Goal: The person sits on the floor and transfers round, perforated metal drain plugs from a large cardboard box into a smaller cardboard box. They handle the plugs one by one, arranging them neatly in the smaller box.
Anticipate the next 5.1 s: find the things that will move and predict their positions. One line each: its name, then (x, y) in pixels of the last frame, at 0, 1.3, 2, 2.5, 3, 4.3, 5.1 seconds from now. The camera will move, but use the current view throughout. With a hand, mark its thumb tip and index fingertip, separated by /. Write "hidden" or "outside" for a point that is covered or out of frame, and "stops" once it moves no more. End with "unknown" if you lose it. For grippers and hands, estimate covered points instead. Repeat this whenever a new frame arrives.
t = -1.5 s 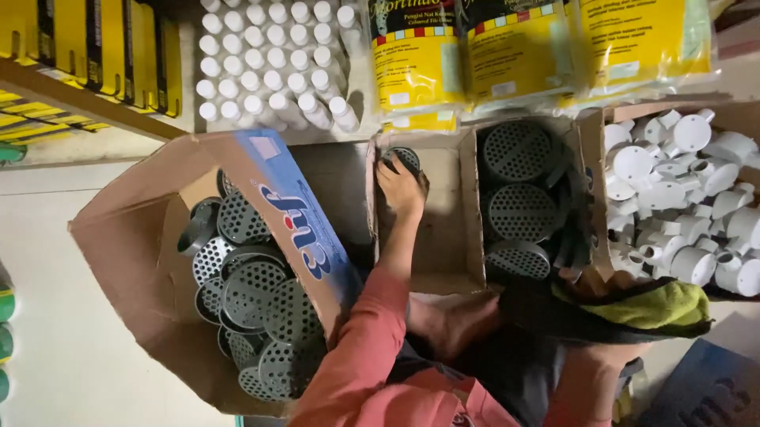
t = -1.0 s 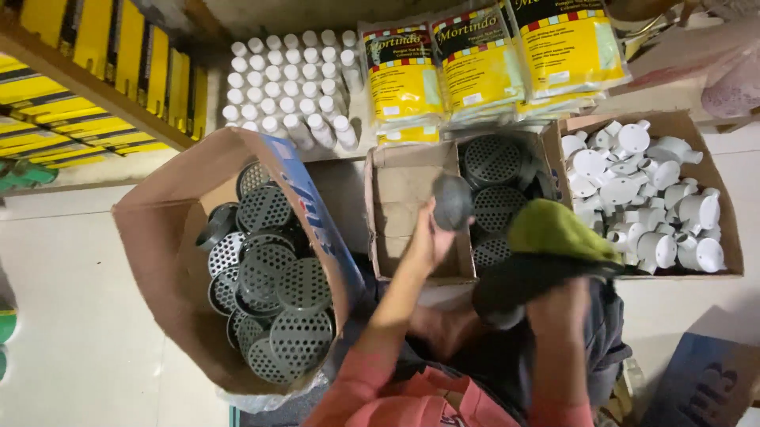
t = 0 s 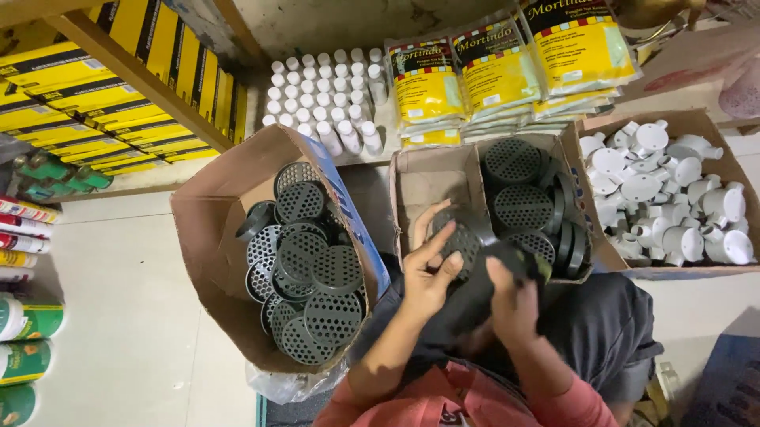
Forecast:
green and black cloth: (496, 275) (441, 276) (430, 274) (430, 281) (453, 247) (426, 259) (467, 255)
round perforated drain plug: (458, 242) (421, 249) (390, 272) (265, 283) (247, 289) stops
left hand: (461, 254)/(455, 220) (412, 257)/(406, 210) (329, 305)/(366, 224) (270, 291)/(249, 270) (436, 251)/(430, 225) (433, 273)/(417, 256) (434, 272)/(421, 254)
right hand: (485, 250)/(487, 247) (425, 301)/(437, 285) (428, 299)/(430, 318) (451, 292)/(446, 280) (449, 260)/(452, 240) (424, 251)/(420, 249) (463, 234)/(462, 232)

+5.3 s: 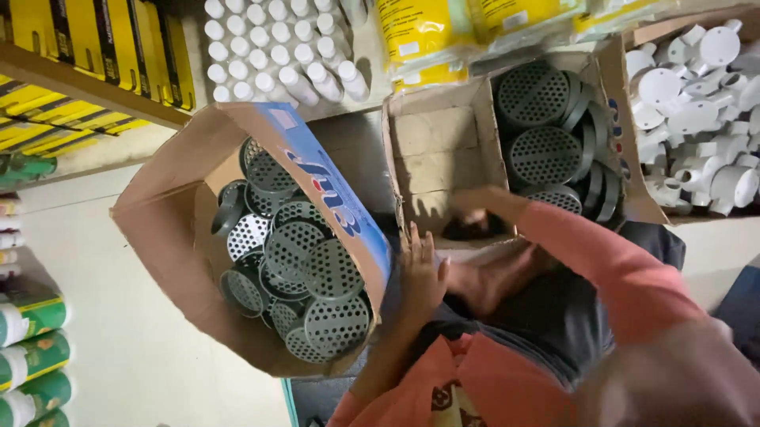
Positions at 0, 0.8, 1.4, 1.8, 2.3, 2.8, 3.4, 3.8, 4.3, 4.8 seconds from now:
green and black cloth: (475, 225) (459, 154) (477, 268) (458, 262) (491, 265) stops
stack of perforated drain plugs: hidden (333, 322) (333, 322) (333, 322) (334, 328) (293, 322) (247, 353) (347, 323) (461, 199) (420, 125)
left hand: (449, 255)/(429, 231) (445, 270)/(412, 233) (483, 311)/(483, 273) (456, 369)/(459, 340) (313, 351)/(290, 331) (261, 343)/(251, 325) (203, 390)/(198, 361) (308, 371)/(289, 326) (418, 201)/(417, 191) (402, 133)/(396, 133)
right hand: (464, 212)/(458, 203) (483, 161)/(482, 171) (514, 304)/(503, 290) (467, 277)/(472, 278) (313, 323)/(301, 299) (305, 367)/(279, 359) (308, 374)/(294, 347) (368, 316)/(348, 284) (474, 197)/(481, 172) (423, 119)/(440, 115)

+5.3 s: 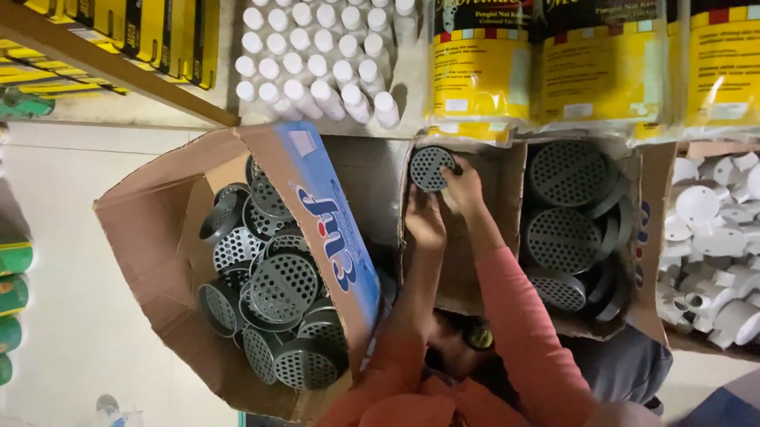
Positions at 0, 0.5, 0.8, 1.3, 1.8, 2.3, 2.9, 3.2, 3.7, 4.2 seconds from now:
stack of perforated drain plugs: (308, 363) (308, 363) (308, 363) (308, 363) (308, 365) (289, 390) (453, 217) (432, 169) (432, 168) (427, 163)
left hand: (409, 190)/(410, 181) (408, 184)/(414, 186) (410, 200)/(413, 199) outside (267, 403)/(255, 375) (261, 415)/(235, 380) (442, 220)/(421, 202) (426, 182)/(402, 176) (417, 189)/(405, 178) (424, 184)/(412, 180)
right hand: (441, 164)/(452, 157) (443, 167)/(452, 156) (448, 171)/(451, 167) (392, 239)/(384, 228) (308, 352)/(279, 322) outside/(230, 399) (455, 230)/(468, 192) (432, 166)/(444, 146) (437, 157)/(455, 144) (433, 157)/(445, 137)

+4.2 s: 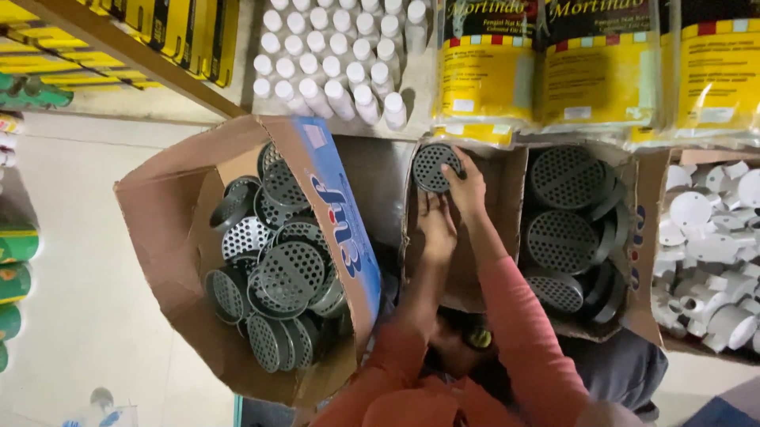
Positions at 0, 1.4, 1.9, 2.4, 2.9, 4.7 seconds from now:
stack of perforated drain plugs: (275, 343) (275, 343) (281, 344) (303, 349) (292, 368) (473, 198)
left hand: (434, 187)/(422, 183) outside/(362, 409) (264, 367)/(218, 328) (267, 392)/(260, 342) (255, 420)/(254, 351) (464, 194)/(449, 194)
right hand: (443, 162)/(454, 144) (382, 231)/(374, 218) (263, 336)/(243, 275) (249, 383)/(252, 319) (265, 393)/(259, 332) (492, 199)/(483, 207)

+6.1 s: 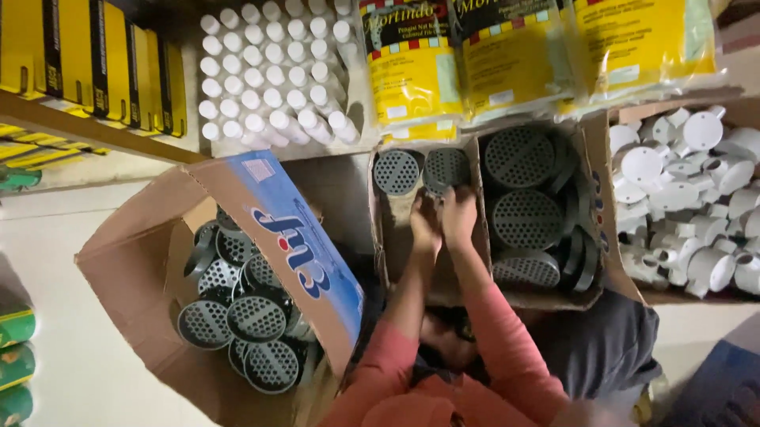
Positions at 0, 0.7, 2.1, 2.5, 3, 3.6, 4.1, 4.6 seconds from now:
left hand: (421, 189)/(425, 180) (413, 195)/(427, 191) (416, 192)/(416, 195) (410, 177)/(419, 188) (402, 180)/(416, 184) (400, 176)/(412, 186) (397, 167)/(421, 177) (414, 170)/(433, 175)
right hand: (449, 184)/(470, 163) (426, 168)/(450, 157) (447, 179)/(448, 196) (443, 187)/(444, 202) (445, 169)/(450, 186) (446, 178)/(447, 193) (444, 194)/(455, 185) (449, 166)/(454, 166)

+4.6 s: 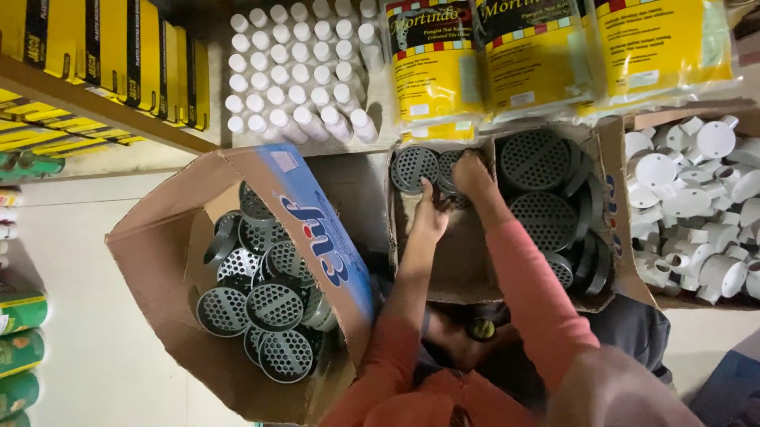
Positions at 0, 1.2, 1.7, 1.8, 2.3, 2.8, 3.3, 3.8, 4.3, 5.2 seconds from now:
left hand: (426, 173)/(444, 180) (421, 190)/(444, 186) (427, 187)/(455, 179) (422, 188)/(448, 179) (420, 187)/(434, 179) (422, 189)/(435, 195) (419, 187)/(438, 177) (417, 189)/(436, 176) (419, 190)/(437, 180) (416, 183)/(437, 176)
right hand: (459, 172)/(464, 172) (447, 179)/(449, 162) (441, 170)/(443, 150) (444, 171)/(447, 151) (456, 160)/(454, 151) (447, 176)/(445, 165) (434, 199)/(444, 155) (433, 198)/(446, 153) (434, 189)/(446, 154) (437, 175)/(445, 148)

